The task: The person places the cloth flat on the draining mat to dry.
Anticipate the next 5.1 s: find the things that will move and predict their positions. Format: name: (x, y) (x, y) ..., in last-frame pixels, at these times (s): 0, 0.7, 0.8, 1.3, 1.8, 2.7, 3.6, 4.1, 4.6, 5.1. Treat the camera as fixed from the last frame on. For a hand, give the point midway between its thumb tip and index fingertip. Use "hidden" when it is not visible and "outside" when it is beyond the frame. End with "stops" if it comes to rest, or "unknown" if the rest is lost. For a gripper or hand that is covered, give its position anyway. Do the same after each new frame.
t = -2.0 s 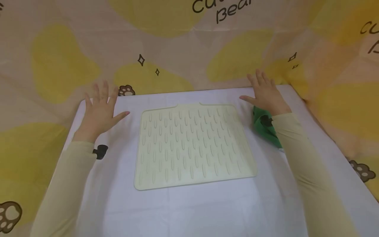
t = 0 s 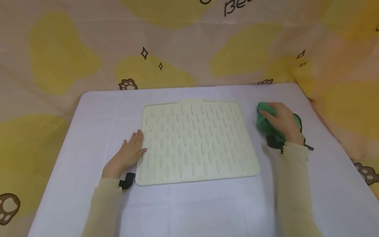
green cloth with black trim: (277, 124) (277, 124) (277, 123) (277, 124) (276, 123) (268, 123) (261, 124) (241, 129) (233, 132) (227, 133)
right hand: (263, 109) (267, 118) (265, 118) (265, 118) (271, 114) (271, 110) (266, 108) (240, 117) (227, 123) (225, 126)

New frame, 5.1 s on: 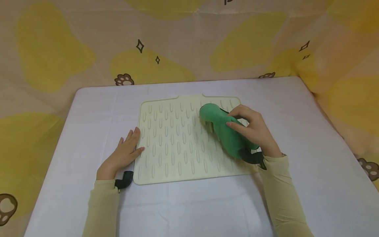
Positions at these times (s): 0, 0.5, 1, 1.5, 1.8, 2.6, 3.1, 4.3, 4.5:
green cloth with black trim: (229, 130) (226, 132) (218, 132) (201, 129) (192, 127) (186, 140) stops
right hand: (226, 123) (225, 124) (214, 122) (196, 115) (196, 112) (193, 133) (199, 125) (202, 107) (199, 108)

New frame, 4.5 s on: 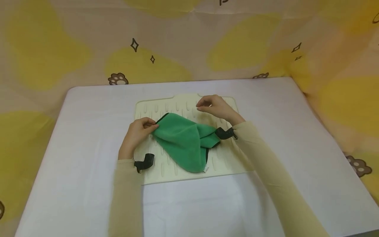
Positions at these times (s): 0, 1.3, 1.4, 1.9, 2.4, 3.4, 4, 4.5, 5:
green cloth with black trim: (185, 140) (190, 136) (191, 136) (190, 136) (188, 136) (185, 135) (184, 136) (189, 134) (187, 136)
left hand: (155, 124) (160, 127) (162, 127) (161, 127) (158, 125) (153, 121) (151, 120) (156, 125) (154, 126)
right hand: (196, 108) (202, 114) (204, 113) (207, 112) (205, 114) (200, 117) (199, 120) (206, 114) (200, 120)

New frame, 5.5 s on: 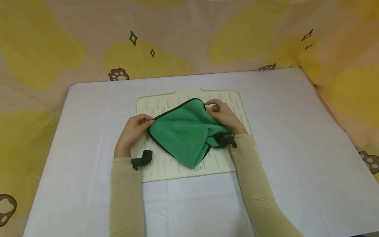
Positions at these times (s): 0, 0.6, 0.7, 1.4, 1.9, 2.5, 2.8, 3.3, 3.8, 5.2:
green cloth with black trim: (187, 132) (186, 132) (186, 132) (191, 130) (189, 126) (193, 127) (192, 128) (192, 123) stops
left hand: (152, 121) (152, 122) (153, 122) (154, 130) (149, 120) (155, 129) (154, 125) (149, 116) (153, 123) (152, 114)
right hand: (204, 109) (202, 111) (202, 112) (213, 108) (220, 104) (227, 102) (225, 107) (230, 100) (226, 103) (229, 103)

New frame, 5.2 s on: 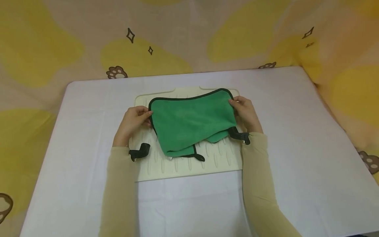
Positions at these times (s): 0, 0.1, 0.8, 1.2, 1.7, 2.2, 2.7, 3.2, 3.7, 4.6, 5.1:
left hand: (150, 113) (150, 110) (153, 111) (153, 122) (149, 123) (148, 125) (150, 127) (152, 139) (148, 133) (144, 127) (146, 137)
right hand: (228, 102) (228, 100) (225, 103) (225, 109) (225, 115) (229, 106) (227, 118) (230, 126) (233, 116) (234, 117) (231, 132)

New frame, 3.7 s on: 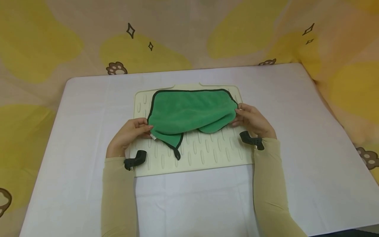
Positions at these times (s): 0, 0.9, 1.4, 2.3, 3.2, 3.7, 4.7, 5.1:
left hand: (149, 129) (145, 124) (147, 134) (145, 129) (145, 133) (144, 135) (149, 127) (151, 123)
right hand: (233, 112) (234, 113) (231, 128) (236, 118) (239, 123) (242, 125) (234, 117) (232, 113)

